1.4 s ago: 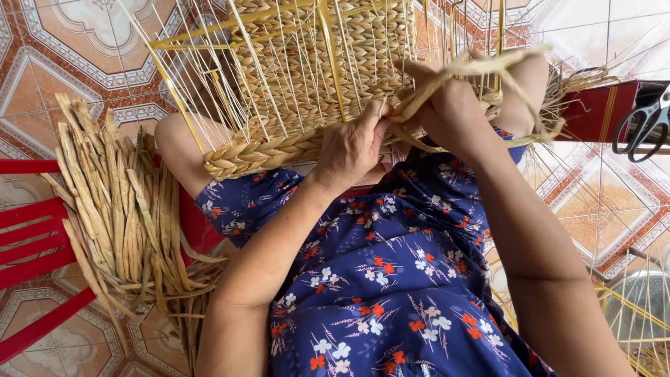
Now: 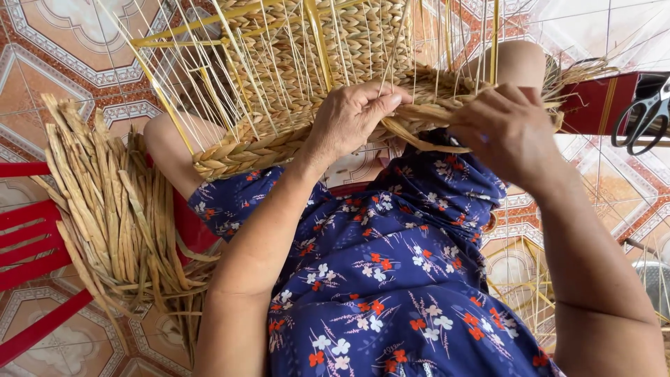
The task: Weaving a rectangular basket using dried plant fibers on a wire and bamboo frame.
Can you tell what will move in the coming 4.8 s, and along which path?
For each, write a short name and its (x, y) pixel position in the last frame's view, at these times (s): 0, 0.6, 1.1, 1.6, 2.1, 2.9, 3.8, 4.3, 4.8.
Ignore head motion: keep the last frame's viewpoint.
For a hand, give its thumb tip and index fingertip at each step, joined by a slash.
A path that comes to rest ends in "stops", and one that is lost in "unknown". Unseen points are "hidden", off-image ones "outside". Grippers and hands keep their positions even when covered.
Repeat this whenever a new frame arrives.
dried fiber weaving strands: (434, 115) (431, 117) (463, 60) (463, 74) (447, 108) (463, 107) (465, 102) (452, 108) (455, 107)
left hand: (397, 95)/(407, 99) (388, 100)/(391, 87) (399, 106)/(394, 102) (407, 97)/(404, 96) (398, 86)/(400, 83) (433, 116)/(429, 113) (423, 101)/(421, 100) (424, 97)/(429, 95) (425, 86)/(422, 79)
right hand: (456, 127)/(467, 115) (420, 174)/(421, 158) (420, 116)/(428, 108) (492, 77)/(467, 79) (483, 105)/(499, 103) (478, 112)/(478, 97) (482, 115)/(466, 119) (474, 108)/(483, 100) (457, 154)/(465, 140)

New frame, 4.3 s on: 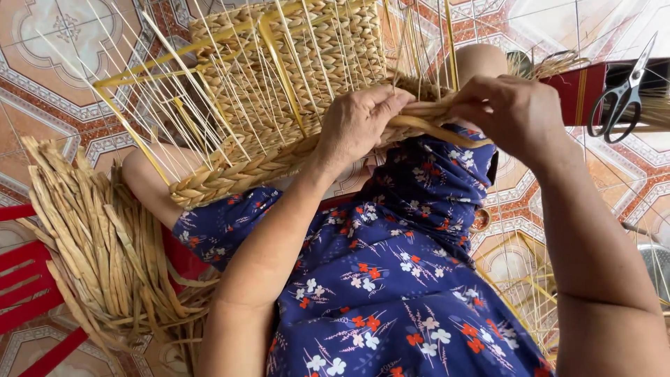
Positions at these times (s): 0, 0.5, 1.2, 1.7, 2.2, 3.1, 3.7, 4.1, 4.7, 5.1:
dried fiber weaving strands: (431, 110) (433, 110) (459, 84) (453, 102) (448, 101) (479, 96) (467, 96) (459, 98) (478, 75) (450, 57)
left hand: (403, 102)/(408, 99) (402, 91)/(398, 85) (408, 99)/(406, 88) (420, 98)/(425, 95) (400, 94)/(397, 80) (426, 93)/(422, 86) (445, 85)/(451, 82) (421, 85)/(416, 71) (464, 109)/(453, 102) (453, 89)/(440, 95)
right hand: (453, 109)/(462, 100) (439, 155)/(446, 142) (477, 48)/(468, 57) (479, 101)/(480, 82) (476, 116)/(494, 80) (466, 44)/(463, 46) (474, 97)/(488, 78) (487, 85)/(492, 83) (497, 55)/(507, 45) (465, 57)/(459, 43)

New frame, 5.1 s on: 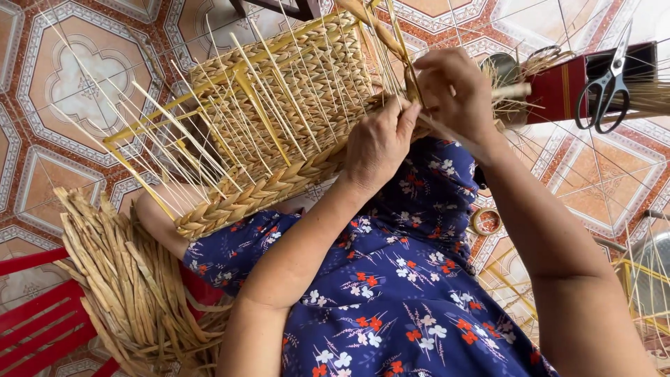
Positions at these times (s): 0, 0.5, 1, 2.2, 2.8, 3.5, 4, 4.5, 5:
partly woven basket on a yellow wire frame: (274, 128) (274, 129) (274, 125) (280, 120) (321, 99) (297, 171) (287, 167) (273, 196) (272, 212)
dried fiber weaving strands: (410, 79) (422, 107) (444, 98) (451, 74) (390, 167) (302, 299) (308, 298) (274, 268) (223, 232)
left hand: (417, 106)/(408, 113) (414, 94)/(408, 102) (385, 81)/(386, 78) (421, 70)/(419, 62) (160, 111)/(150, 107) (211, 270)/(196, 257) (209, 272)/(198, 269) (211, 274)/(205, 264) (213, 266)/(208, 259)
right hand: (423, 77)/(416, 65) (411, 57)/(400, 60) (518, 76)/(524, 73) (467, 58)/(460, 53) (525, 72)/(468, 34) (437, 131)/(402, 121) (422, 141)/(410, 121) (256, 241)/(239, 222) (250, 252)/(246, 252)

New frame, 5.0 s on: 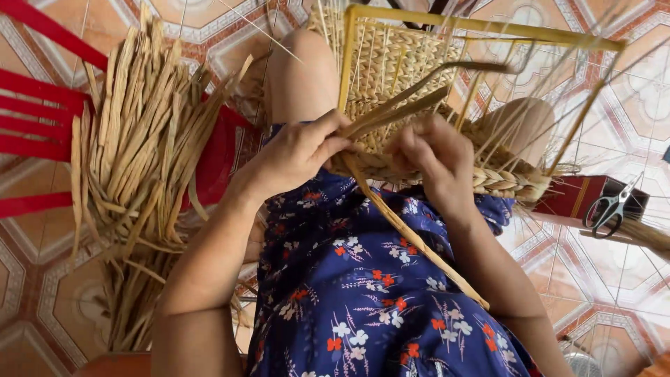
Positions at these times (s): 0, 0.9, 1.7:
dried fiber weaving strands: (387, 117) (395, 165) (423, 155)
left hand: (351, 142)/(349, 134) (357, 146)/(360, 143) (374, 145)/(371, 146)
right hand: (400, 147)/(394, 146) (399, 192)/(393, 190) (427, 176)/(412, 170)

